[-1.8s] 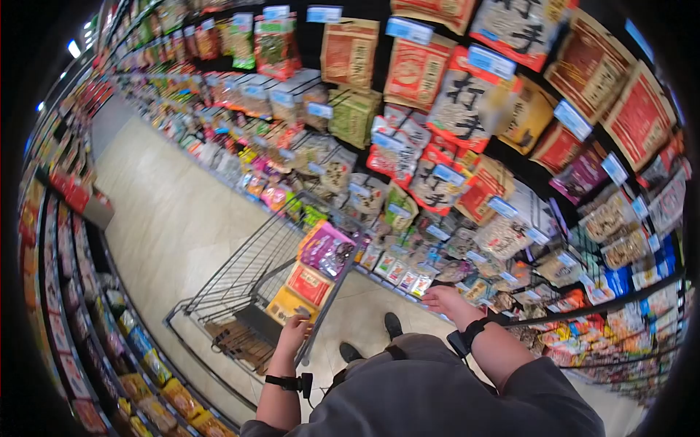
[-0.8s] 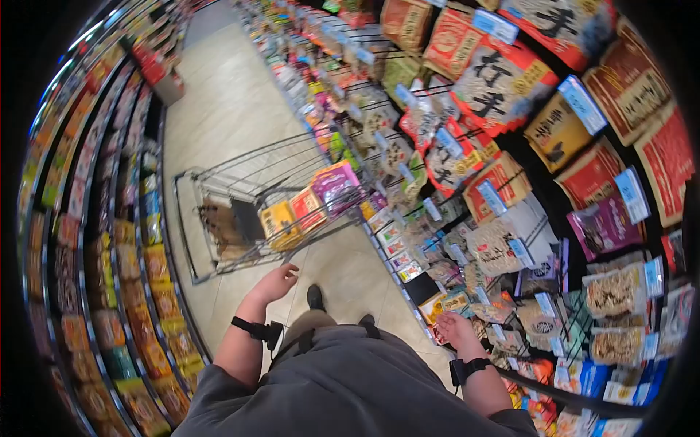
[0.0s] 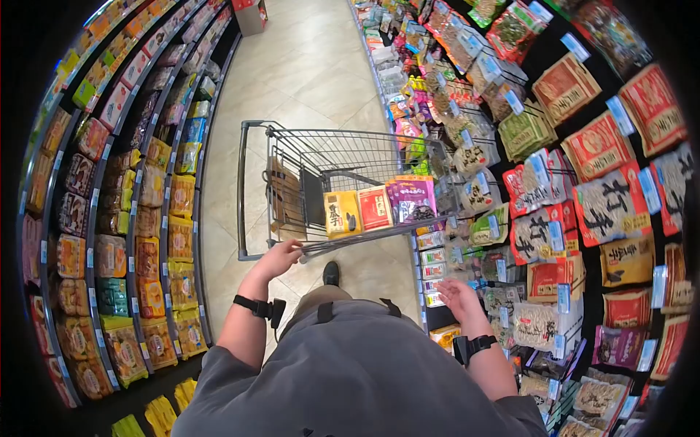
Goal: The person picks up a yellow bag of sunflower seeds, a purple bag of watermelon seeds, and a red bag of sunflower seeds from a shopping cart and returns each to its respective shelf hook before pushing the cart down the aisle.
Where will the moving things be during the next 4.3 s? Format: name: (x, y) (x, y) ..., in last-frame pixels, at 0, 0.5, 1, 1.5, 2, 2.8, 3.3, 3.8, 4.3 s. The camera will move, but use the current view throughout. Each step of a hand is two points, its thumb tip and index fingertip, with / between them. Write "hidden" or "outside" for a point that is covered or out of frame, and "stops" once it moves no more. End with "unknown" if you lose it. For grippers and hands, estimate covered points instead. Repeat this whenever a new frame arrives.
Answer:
yellow sunflower seed bag: (342, 214) (342, 214) (342, 214) (341, 213) (341, 212) (331, 181) (351, 162) (447, 226) (541, 308)
left hand: (300, 254)/(301, 247) (304, 207)/(308, 206) (325, 208)/(324, 209) (329, 214)/(328, 218) (333, 214)/(330, 218) (318, 181)/(316, 172) (325, 167)/(326, 144) (428, 221)/(439, 199) (544, 307)/(546, 296)
right hand: (452, 281)/(446, 280) (405, 223)/(400, 221) (375, 200)/(370, 202) (357, 209)/(357, 212) (351, 210)/(350, 214) (344, 189)/(338, 190) (374, 186)/(367, 178) (461, 245)/(464, 236) (549, 344)/(558, 329)

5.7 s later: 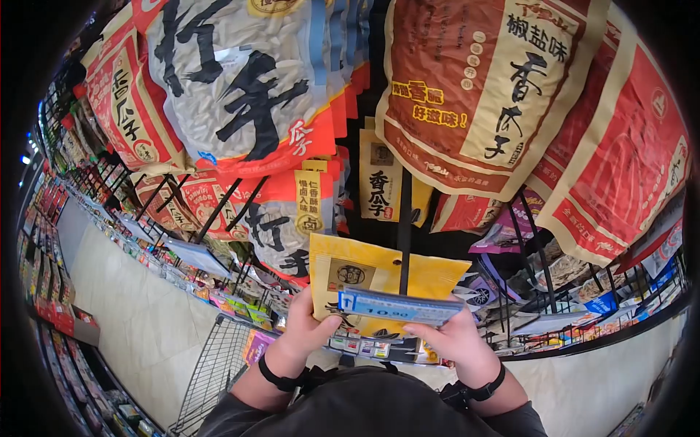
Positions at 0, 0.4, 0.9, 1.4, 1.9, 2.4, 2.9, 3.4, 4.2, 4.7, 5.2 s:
yellow sunflower seed bag: (383, 282) (386, 287) (390, 283) (388, 257) (393, 217) (396, 203) (398, 212) stops
left hand: (338, 316)/(337, 283) (342, 315)/(342, 286) (349, 308)/(349, 284) (352, 285)/(354, 261) (367, 234)/(371, 229) (383, 244)/(360, 211) (382, 325)/(374, 291) (277, 408)/(274, 400) outside outside (230, 435)/(231, 432)
right hand: (405, 330)/(409, 294) (408, 331)/(415, 294) (410, 325)/(418, 285) (412, 294)/(420, 253) (421, 239)/(432, 211) (432, 273)/(438, 242) (471, 341)/(460, 332) (444, 375)/(435, 372) (273, 433)/(270, 431) outside (236, 408)/(239, 410)

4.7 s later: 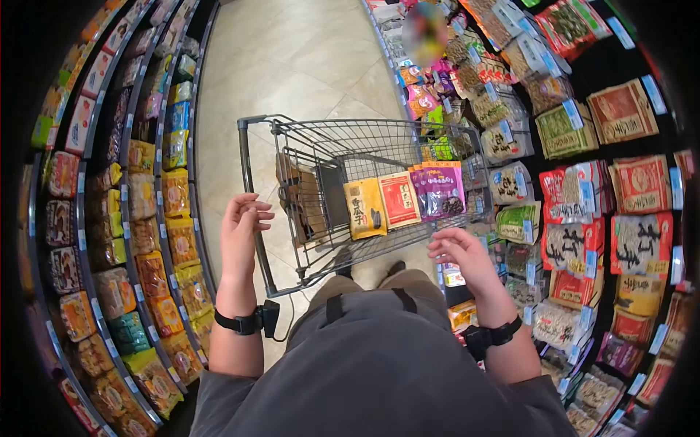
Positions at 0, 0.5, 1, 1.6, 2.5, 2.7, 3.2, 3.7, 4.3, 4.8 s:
yellow sunflower seed bag: (365, 208) (365, 208) (366, 204) (366, 204) (380, 177) (383, 173) (440, 247) (528, 320) (582, 376) (601, 364)
left hand: (253, 209)/(258, 196) (346, 203)/(346, 200) (359, 206)/(351, 207) (358, 208)/(356, 212) (360, 190)/(357, 177) (359, 193)/(353, 168) (409, 236)/(410, 214) (524, 308)/(525, 288) (579, 373)/(583, 362) (602, 351)/(603, 344)
right hand: (444, 241)/(435, 237) (420, 204)/(413, 206) (390, 207)/(388, 208) (382, 208)/(382, 208) (391, 188)/(388, 193) (400, 184)/(392, 191) (471, 257)/(456, 260) (537, 336)/(530, 317) (566, 390)/(574, 372) (587, 379)/(592, 364)

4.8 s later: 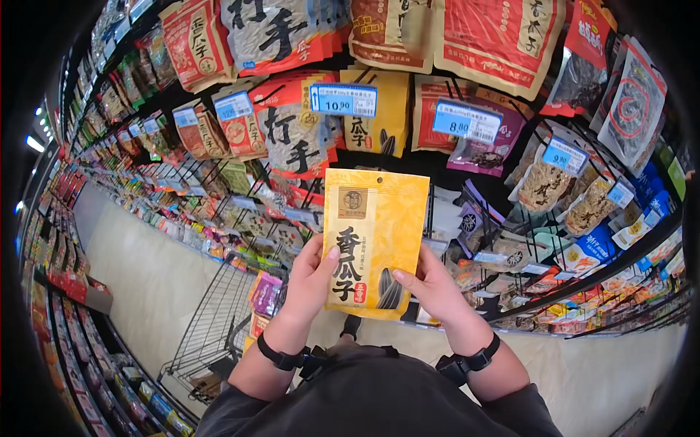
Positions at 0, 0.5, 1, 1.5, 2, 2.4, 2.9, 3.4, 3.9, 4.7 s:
yellow sunflower seed bag: (374, 243) (361, 165) (367, 150) (359, 159) (360, 163) (361, 153) (365, 129) (373, 122) stops
left hand: (337, 249)/(342, 237) (322, 181)/(324, 162) (325, 173)/(326, 155) (323, 172)/(325, 152) (322, 176)/(323, 160) (324, 170)/(326, 153) (341, 140)/(344, 132) (353, 143)/(350, 130) (351, 188)/(340, 158) (245, 327)/(241, 314)
right hand: (396, 271)/(399, 245) (378, 204)/(390, 177) (376, 189)/(387, 166) (371, 198)/(380, 174) (376, 205)/(380, 181) (372, 190)/(381, 170) (383, 157)/(396, 139) (396, 160)/(404, 148) (430, 209)/(429, 192) (412, 308)/(405, 306)

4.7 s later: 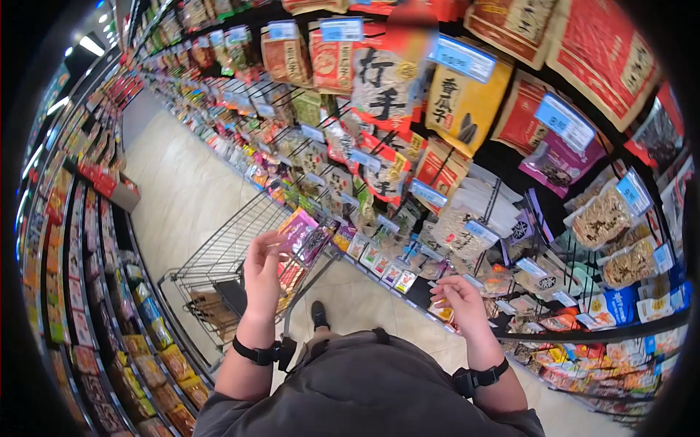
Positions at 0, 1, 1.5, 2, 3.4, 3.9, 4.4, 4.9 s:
purple watermelon seed bag: (305, 235) (305, 235) (305, 235) (305, 235) (273, 232) (213, 239) (226, 289) (246, 280)
left hand: (276, 248)/(277, 234) (143, 323)/(142, 316) (174, 289)/(176, 284) (252, 256)/(257, 256) (262, 236)/(265, 233) (198, 249)/(200, 241) (205, 292)/(215, 289) (231, 303)/(235, 279)
right hand: (446, 287)/(440, 283) (221, 282)/(220, 282) (245, 258)/(245, 258) (299, 224)/(302, 225) (287, 217)/(289, 226) (226, 232)/(226, 238) (235, 277)/(233, 284) (261, 293)/(262, 283)

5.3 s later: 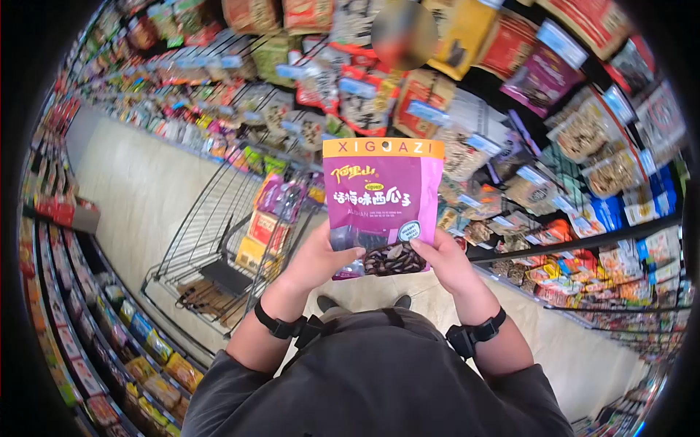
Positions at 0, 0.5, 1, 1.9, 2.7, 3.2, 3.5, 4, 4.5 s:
purple watermelon seed bag: (382, 208) (530, 229) (559, 207) (561, 121) (556, 124) (558, 126) (557, 128) (559, 127) (552, 116)
left hand: (364, 251)/(363, 213) (513, 257)/(516, 228) (551, 235)/(548, 208) (548, 132)/(544, 114) (545, 136)/(542, 123) (547, 132)/(544, 120) (546, 135)/(543, 122) (547, 136)/(547, 120) (543, 120)/(535, 105)
right hand: (412, 243)/(404, 232) (544, 259)/(536, 250) (568, 241)/(561, 233) (574, 154)/(570, 144) (567, 156)/(565, 148) (563, 158)/(562, 151) (562, 158)/(560, 152) (564, 157)/(561, 153) (559, 143)/(559, 133)

